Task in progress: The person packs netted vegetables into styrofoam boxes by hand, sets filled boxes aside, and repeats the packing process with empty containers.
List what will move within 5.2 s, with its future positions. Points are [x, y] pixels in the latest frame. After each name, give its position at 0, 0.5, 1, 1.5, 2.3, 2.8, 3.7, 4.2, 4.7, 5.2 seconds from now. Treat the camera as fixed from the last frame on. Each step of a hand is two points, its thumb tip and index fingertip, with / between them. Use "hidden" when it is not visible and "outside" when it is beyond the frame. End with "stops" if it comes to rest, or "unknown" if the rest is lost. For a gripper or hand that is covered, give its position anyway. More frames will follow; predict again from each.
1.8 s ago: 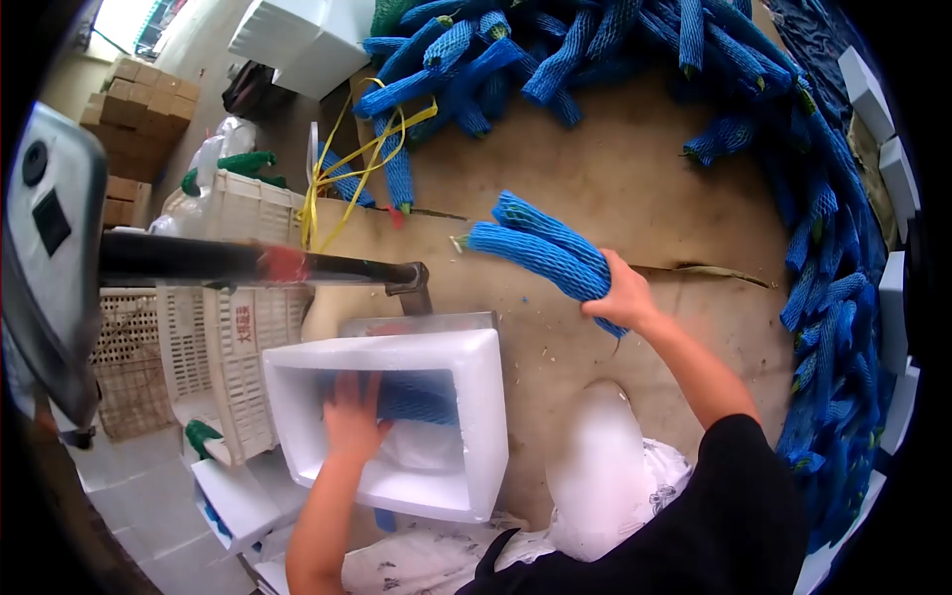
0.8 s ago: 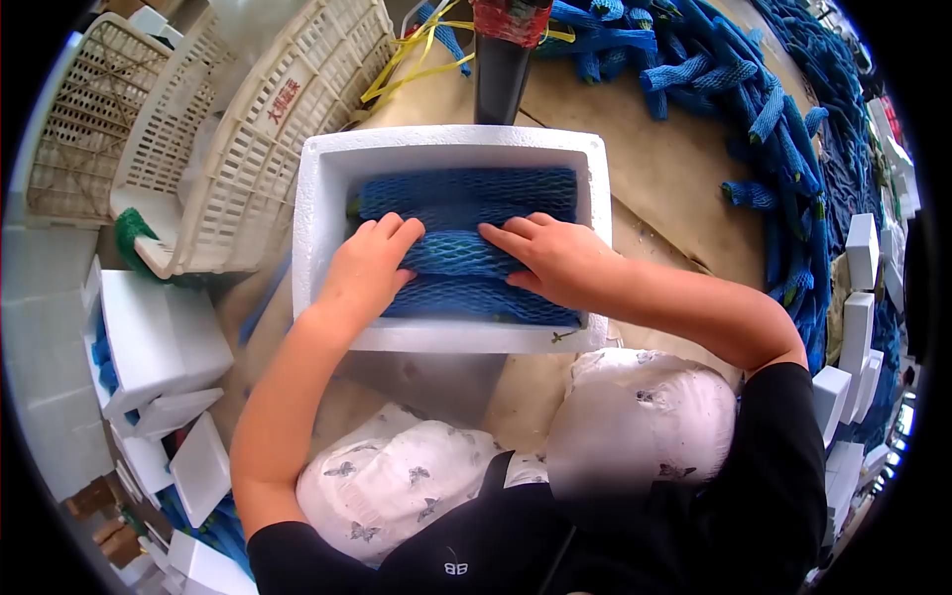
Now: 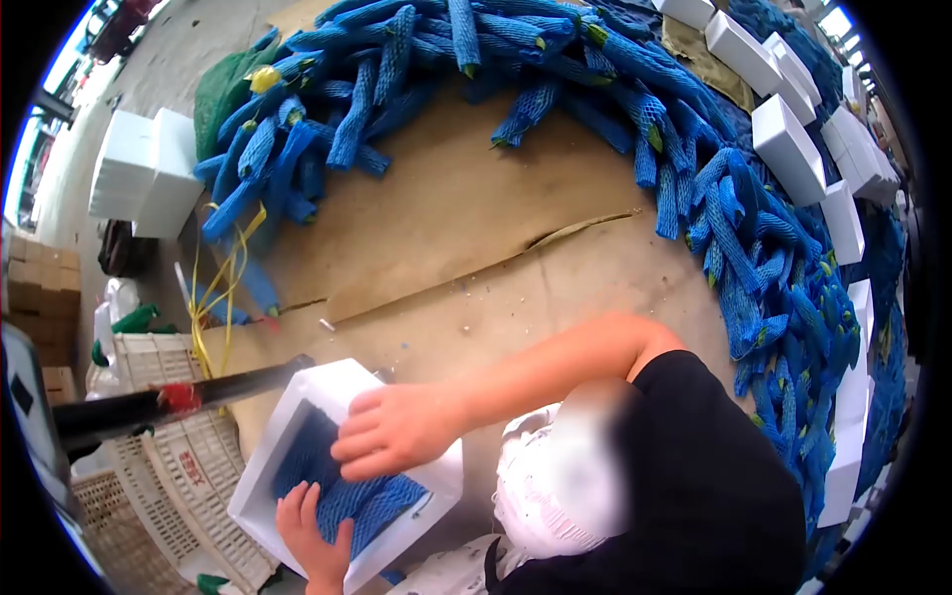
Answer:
pair of blue-netted gourds: [528, 110] [521, 120] [532, 150] [532, 284] [303, 523] [312, 496] [305, 478] [317, 466] stops
blue-netted gourd: hidden hidden hidden [540, 193] [540, 193] [540, 193] [540, 193] [540, 193] [347, 318] hidden
blue-netted gourd: hidden hidden hidden hidden hidden hidden hidden hidden [639, 142] [615, 191]
left hand: [353, 522]/[321, 493] [397, 529]/[352, 494] [399, 523]/[355, 486] [395, 507]/[354, 465] [326, 557]/[286, 553] [336, 534]/[301, 515] [312, 537]/[287, 518] [332, 518]/[293, 487] [318, 479]/[295, 455] unknown
right hand: [379, 453]/[365, 447] [498, 115]/[534, 84] [551, 197]/[542, 149] [533, 268]/[540, 234] [366, 508]/[293, 518] [304, 465]/[280, 451] [328, 460]/[304, 462] [398, 332]/[375, 312] [425, 298]/[396, 250] unknown

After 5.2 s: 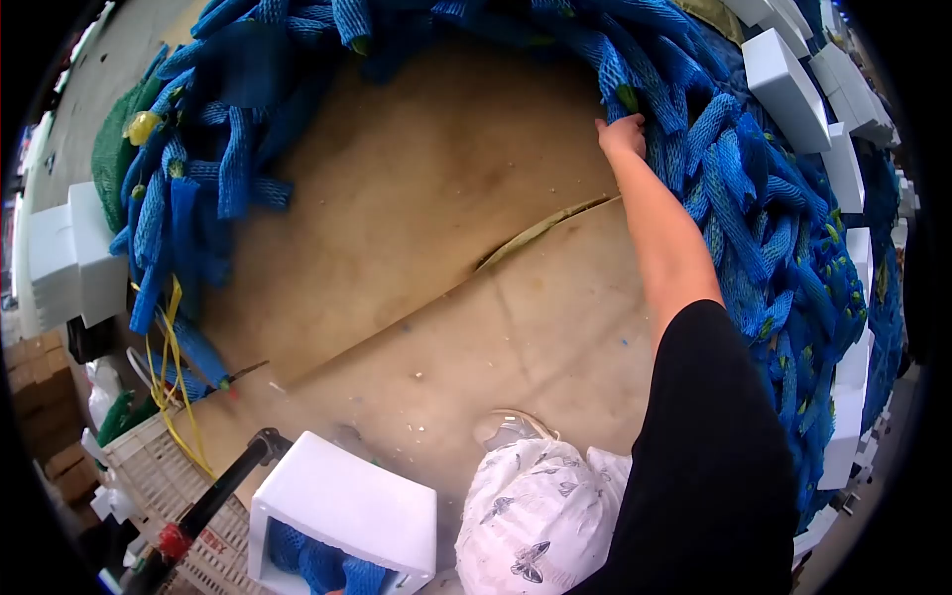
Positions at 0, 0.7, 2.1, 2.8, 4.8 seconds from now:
blue-netted gourd: [584, 218] [559, 235] outside [350, 594] hidden

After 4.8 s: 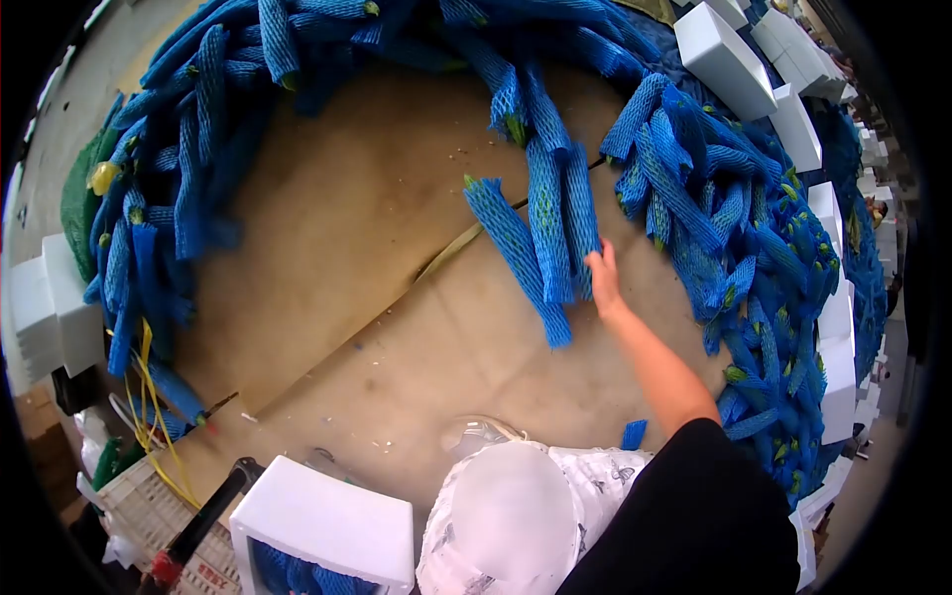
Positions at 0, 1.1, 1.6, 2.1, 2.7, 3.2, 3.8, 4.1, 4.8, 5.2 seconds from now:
pair of blue-netted gourds: [295, 567] [295, 567] hidden hidden hidden [298, 574] [300, 565] [314, 579] hidden hidden
blue-netted gourd: hidden [349, 580] [349, 580] [349, 580] [349, 580] [356, 581] [367, 591] stops
blue-netted gourd with exposed green tip: [518, 260] [370, 301] outside outside outside outside outside outside outside outside

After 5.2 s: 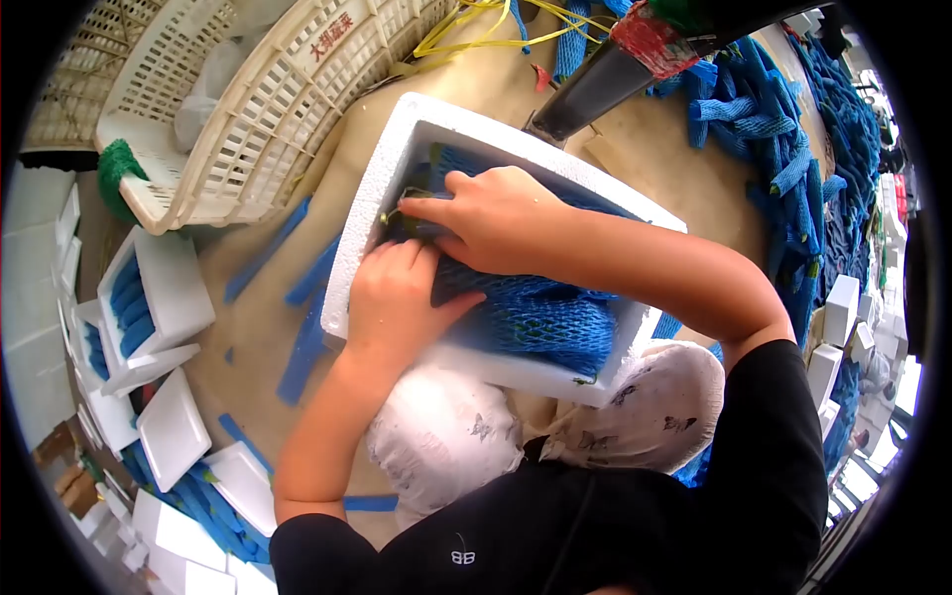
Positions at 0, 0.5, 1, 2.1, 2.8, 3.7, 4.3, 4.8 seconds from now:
white styrofoam box: [498, 250] [498, 250] [498, 250] [498, 250] [498, 250] [82, 425] [94, 299] [37, 361]
blue-netted gourd with exposed green tip: [498, 245] [515, 224] [512, 241] [547, 247] [538, 260] [538, 260] hidden hidden
left hand: [467, 295]/[438, 258] [503, 307]/[498, 253] [503, 305]/[499, 274] [471, 249]/[447, 192] [445, 285]/[448, 207] [54, 425]/[40, 419] [75, 292]/[64, 294] [175, 341]/[155, 323]
right hand: [455, 248]/[417, 213] [533, 245]/[491, 193] [522, 274]/[488, 219] [632, 273]/[633, 265] [608, 303]/[598, 229] [128, 309]/[111, 271] [95, 195]/[116, 166] [440, 379]/[412, 347]

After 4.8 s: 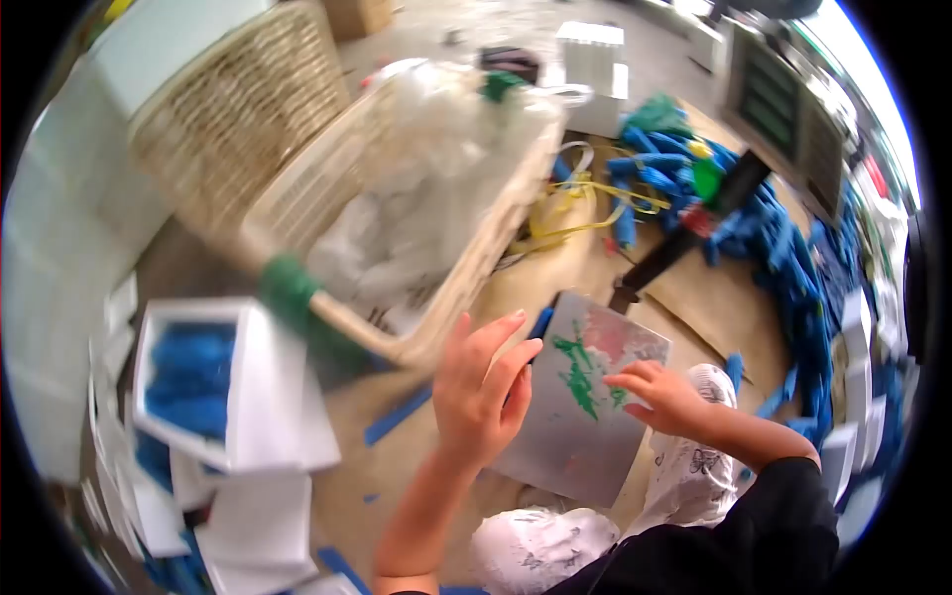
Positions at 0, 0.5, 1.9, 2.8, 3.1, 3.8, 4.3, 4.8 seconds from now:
white styrofoam box: hidden hidden hidden outside outside outside [732, 530] [739, 514]
white styrofoam box: hidden hidden hidden hidden hidden hidden [807, 568] [783, 525]
left hand: [515, 374]/[526, 349] [622, 377]/[620, 370] unknown
right hand: [632, 414]/[618, 394] [728, 544]/[722, 543] unknown

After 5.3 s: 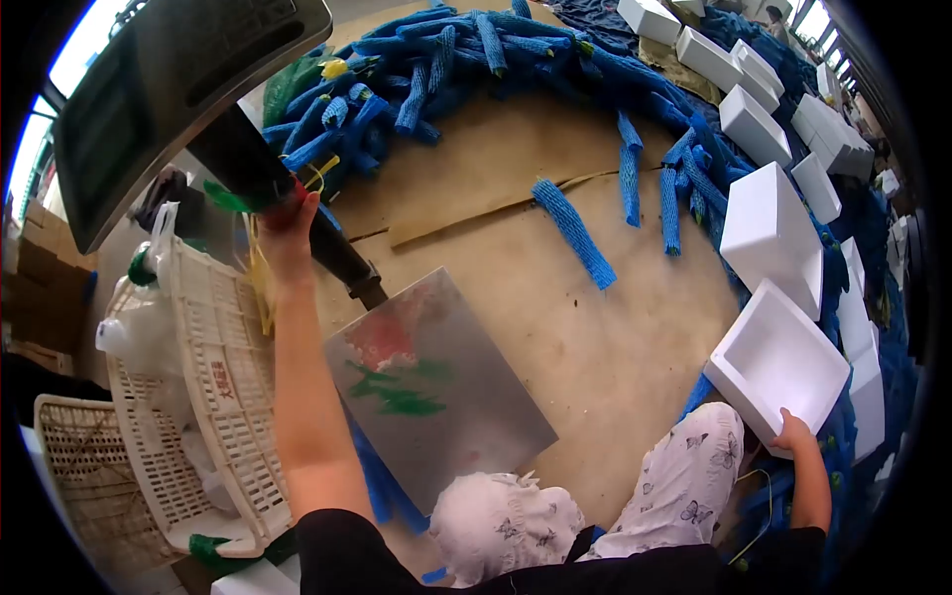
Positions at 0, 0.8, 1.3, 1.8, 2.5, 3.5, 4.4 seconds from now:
white styrofoam box: [776, 364] [793, 383] stops
blue-netted gourd: [574, 234] [615, 193] [482, 137] stops
digital platform scale: [424, 379] [436, 363] [463, 339] [572, 233] [583, 209] [558, 194] [558, 194]
left hand: [313, 199]/[281, 184] [283, 219]/[268, 209] [362, 147]/[334, 145] [528, 28]/[498, 22] [534, 42]/[501, 35] [497, 147]/[487, 125] [583, 217]/[577, 208]
right hand: [766, 438]/[778, 413] [588, 224]/[600, 194] [513, 368]/[520, 368] [605, 262]/[608, 271] [605, 243]/[615, 254] [633, 227]/[631, 220] [602, 251]/[589, 240]

